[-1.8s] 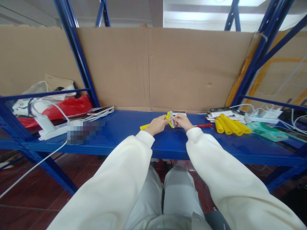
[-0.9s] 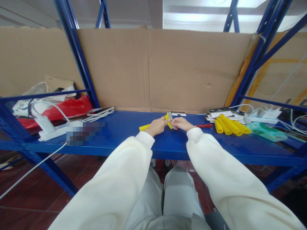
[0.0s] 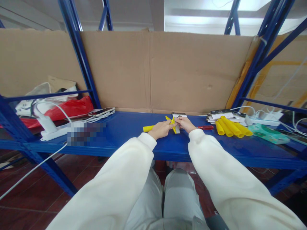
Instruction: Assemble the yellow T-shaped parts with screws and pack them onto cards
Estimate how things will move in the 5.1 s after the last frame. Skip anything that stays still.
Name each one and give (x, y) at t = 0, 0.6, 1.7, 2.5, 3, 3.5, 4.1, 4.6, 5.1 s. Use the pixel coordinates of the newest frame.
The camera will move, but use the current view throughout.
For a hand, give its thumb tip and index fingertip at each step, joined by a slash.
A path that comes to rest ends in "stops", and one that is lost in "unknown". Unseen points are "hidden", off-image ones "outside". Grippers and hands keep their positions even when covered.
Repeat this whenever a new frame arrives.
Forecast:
yellow T-shaped scraper handle: (160, 127) (160, 127) (153, 126) stops
metal scraper blade: (177, 127) (177, 127) (167, 123) stops
yellow clamp plate: (168, 119) (168, 119) (168, 119) (169, 120) (168, 121) (174, 121) (175, 114) (177, 113) (178, 112)
left hand: (169, 127)/(176, 124) (169, 127)/(176, 124) (163, 125)/(166, 121) stops
right hand: (173, 118)/(175, 121) (172, 119)/(176, 121) (182, 120)/(180, 120) (169, 123)/(169, 118) (169, 122)/(170, 122) (177, 123)/(175, 122) (176, 114)/(178, 114) (178, 113)/(180, 112) (176, 113)/(180, 112)

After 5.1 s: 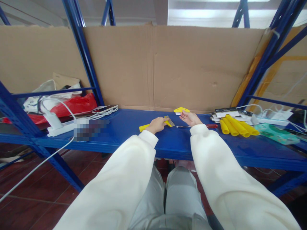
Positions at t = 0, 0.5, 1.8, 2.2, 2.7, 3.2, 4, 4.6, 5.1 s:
yellow T-shaped scraper handle: (155, 125) (157, 125) (158, 126) (159, 126) (158, 124) (158, 124) (161, 125) stops
yellow clamp plate: (181, 110) (175, 117) (172, 123) (173, 123) (172, 121) (172, 121) (177, 123) stops
left hand: (165, 123)/(169, 119) (167, 125)/(169, 116) (169, 126)/(171, 115) (169, 125)/(172, 119) (168, 123)/(170, 119) (168, 123)/(170, 119) (172, 125)/(176, 123) stops
right hand: (179, 111)/(183, 110) (172, 115)/(178, 116) (169, 121)/(175, 120) (169, 121)/(175, 120) (170, 117)/(176, 119) (170, 119)/(177, 120) (175, 116)/(174, 115) (173, 116)/(173, 116) (174, 118)/(172, 118)

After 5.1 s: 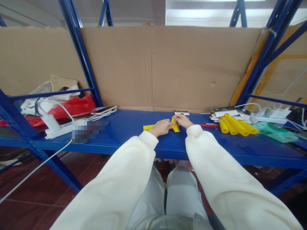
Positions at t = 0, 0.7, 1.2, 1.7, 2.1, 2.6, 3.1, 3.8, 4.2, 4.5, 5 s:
left hand: (171, 127)/(176, 125) (170, 126)/(174, 123) (170, 126)/(173, 123) (170, 127)/(175, 123) (171, 127)/(176, 125) (170, 127)/(175, 124) (171, 127)/(175, 124) (171, 127)/(175, 125) (171, 126)/(174, 125) (170, 126)/(175, 123) (168, 124)/(172, 118)
right hand: (173, 118)/(171, 118) (185, 120)/(181, 117) (183, 118)/(181, 119) (179, 117)/(180, 118) (173, 120)/(174, 121) (174, 120)/(174, 121) (175, 119)/(173, 121) (175, 119)/(173, 120) (175, 120)/(173, 120) (176, 116)/(176, 113) (172, 124)/(172, 123)

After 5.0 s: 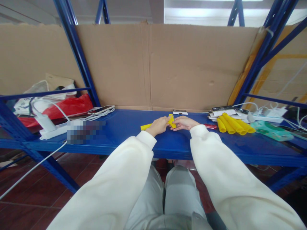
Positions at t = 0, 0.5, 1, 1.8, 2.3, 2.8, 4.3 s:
yellow clamp plate: (172, 122) (171, 122) (171, 120) (172, 124) (172, 123) (172, 122) (166, 114)
right hand: (170, 124)/(170, 123) (169, 124)/(169, 123) (174, 115)/(173, 116) (188, 119)/(185, 118) (185, 119)/(183, 121) (187, 120)/(184, 121) (170, 118)/(171, 119)

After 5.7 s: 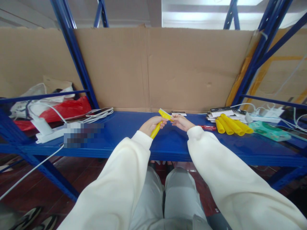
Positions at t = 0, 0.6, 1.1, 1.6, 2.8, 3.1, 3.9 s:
yellow T-shaped scraper handle: (158, 127) (158, 127) (157, 127) (150, 126) stops
yellow clamp plate: (165, 115) (165, 115) (164, 115) (155, 117) (155, 118) stops
red-handled screwdriver: (201, 127) (201, 127) (201, 127) (197, 126) (186, 125) stops
left hand: (167, 121)/(168, 119) (169, 122)/(167, 120) (165, 121)/(166, 120) (156, 123)/(156, 121) unknown
right hand: (167, 119)/(171, 117) (167, 120)/(170, 118) (167, 118)/(171, 117) (191, 122)/(193, 123) (186, 126)/(189, 126) stops

